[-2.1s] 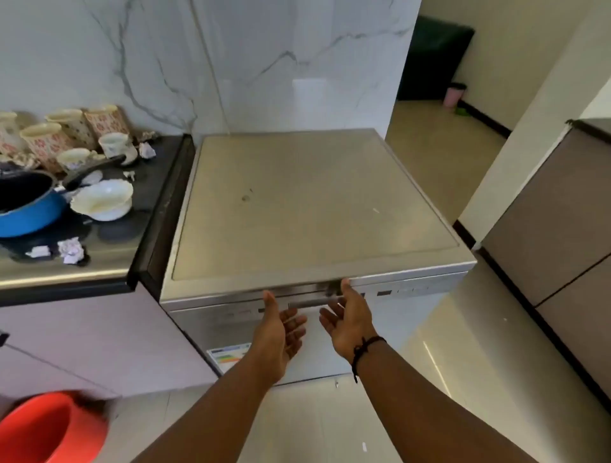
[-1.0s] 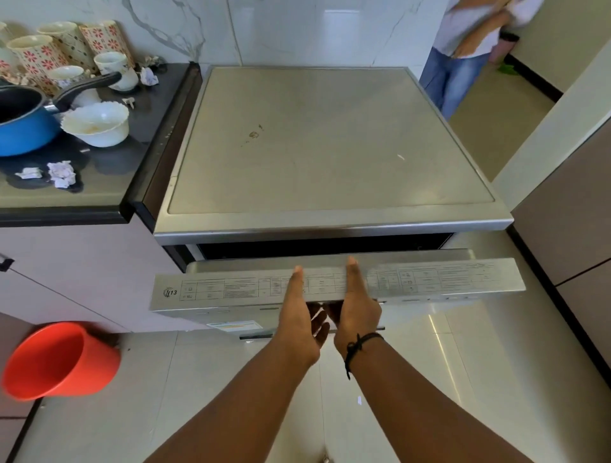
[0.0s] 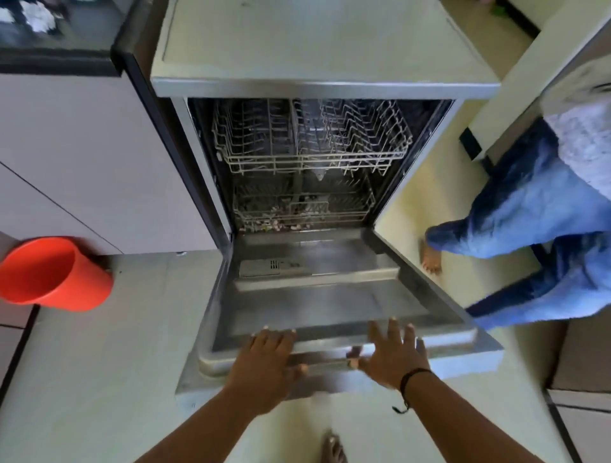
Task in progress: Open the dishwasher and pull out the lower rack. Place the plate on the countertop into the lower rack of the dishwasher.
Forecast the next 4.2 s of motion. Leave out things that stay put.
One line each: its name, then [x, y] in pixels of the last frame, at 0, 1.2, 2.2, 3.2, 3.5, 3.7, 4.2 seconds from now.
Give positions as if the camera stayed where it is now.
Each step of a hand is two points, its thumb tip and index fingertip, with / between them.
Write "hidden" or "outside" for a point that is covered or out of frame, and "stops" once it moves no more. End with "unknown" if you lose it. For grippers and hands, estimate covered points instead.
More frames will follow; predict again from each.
silver dishwasher door: [325, 305] [316, 324] [313, 317] stops
lower wire dishwasher rack: [304, 199] [304, 199] [302, 196] [315, 271] [314, 283] [313, 286] [332, 293]
left hand: [309, 365]/[295, 327] [299, 407]/[282, 395] [274, 234]/[266, 210] [278, 399]/[272, 372] [274, 425]/[271, 391] [279, 395]/[278, 368] [240, 401]/[237, 376]
right hand: [350, 348]/[372, 314] [354, 404]/[351, 375] [328, 229]/[331, 208] [355, 346]/[349, 347] [362, 366]/[351, 366] [361, 369]/[354, 368] [331, 371]/[326, 353]

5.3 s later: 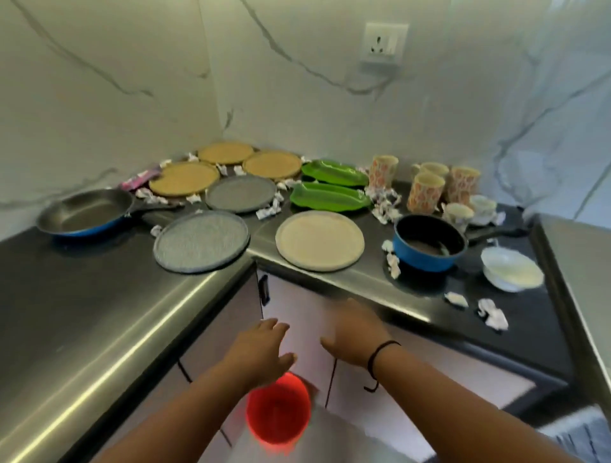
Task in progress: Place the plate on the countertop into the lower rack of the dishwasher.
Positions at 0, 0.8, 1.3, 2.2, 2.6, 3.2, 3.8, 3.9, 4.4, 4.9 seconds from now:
cream round plate: [320, 241] [317, 237] [339, 230] outside outside outside outside outside outside outside
left hand: [298, 352]/[290, 317] [284, 225]/[282, 230] [308, 203]/[313, 208] outside outside outside outside outside outside outside
right hand: [320, 332]/[325, 302] [360, 235]/[363, 242] [392, 242]/[387, 242] outside outside outside outside outside outside outside

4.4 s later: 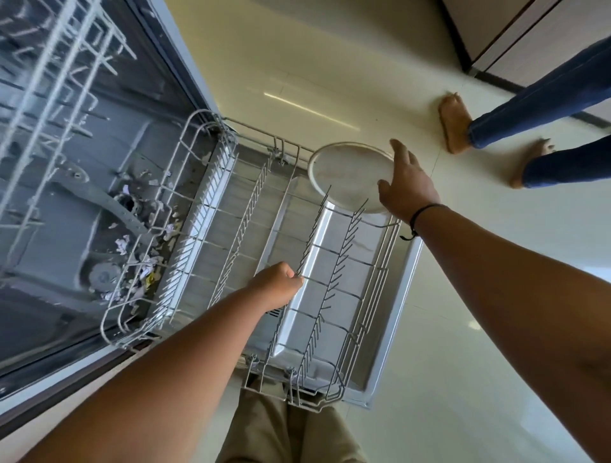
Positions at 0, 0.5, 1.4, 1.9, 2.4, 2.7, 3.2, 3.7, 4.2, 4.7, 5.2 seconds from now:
gray speckled plate: hidden hidden hidden hidden hidden hidden hidden hidden [445, 365] [371, 220] [357, 179]
left hand: [301, 277]/[293, 280] [198, 420]/[197, 408] unknown
right hand: [384, 181]/[392, 139] [243, 373]/[229, 306] unknown

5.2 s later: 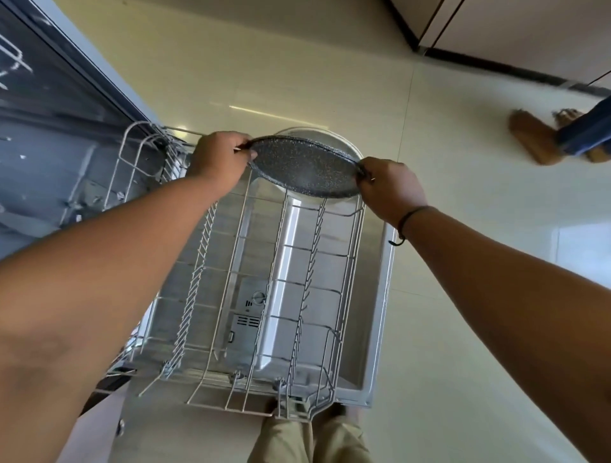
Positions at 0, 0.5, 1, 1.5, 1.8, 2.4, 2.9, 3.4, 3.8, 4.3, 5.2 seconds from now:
gray speckled plate: [305, 167] [303, 168] [306, 197] [306, 179] stops
left hand: [253, 151]/[253, 141] [247, 150]/[245, 140] [261, 194]/[260, 182] [271, 239]/[246, 190] [254, 355]/[216, 303] unknown
right hand: [359, 171]/[362, 179] [361, 176]/[360, 178] [358, 197]/[349, 198] [364, 249]/[361, 201] [325, 343]/[320, 289] outside unknown

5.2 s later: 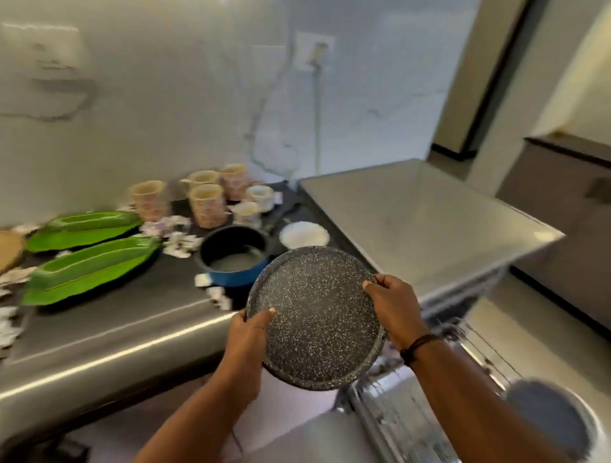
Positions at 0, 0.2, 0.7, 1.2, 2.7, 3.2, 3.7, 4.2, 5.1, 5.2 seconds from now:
gray speckled plate: [316, 318] [463, 362] outside [580, 438] [552, 424] stops
left hand: [275, 310]/[267, 308] [425, 344]/[407, 336] [589, 412]/[580, 407] [536, 396]/[543, 395] [524, 401]/[518, 392] [492, 408]/[483, 392] [384, 396]/[365, 366] outside outside outside
right hand: [365, 285]/[363, 297] [528, 343]/[521, 352] outside outside outside [547, 450]/[548, 441] [402, 406]/[389, 384] outside outside outside

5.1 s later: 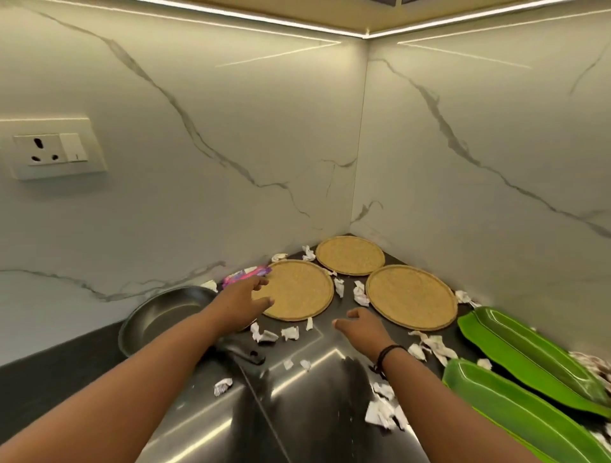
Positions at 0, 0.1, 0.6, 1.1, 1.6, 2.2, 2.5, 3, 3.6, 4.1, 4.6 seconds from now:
tan speckled plate: [294, 289] [294, 289] [291, 289] [311, 283] [414, 322] hidden hidden hidden hidden hidden hidden
left hand: [274, 302]/[268, 283] [272, 294]/[263, 279] [268, 278]/[259, 276] [277, 270]/[271, 274] [340, 270]/[348, 284] unknown
right hand: [333, 322]/[343, 319] [332, 314]/[344, 315] [326, 284]/[326, 286] [343, 284]/[341, 281] [496, 331]/[489, 331] unknown

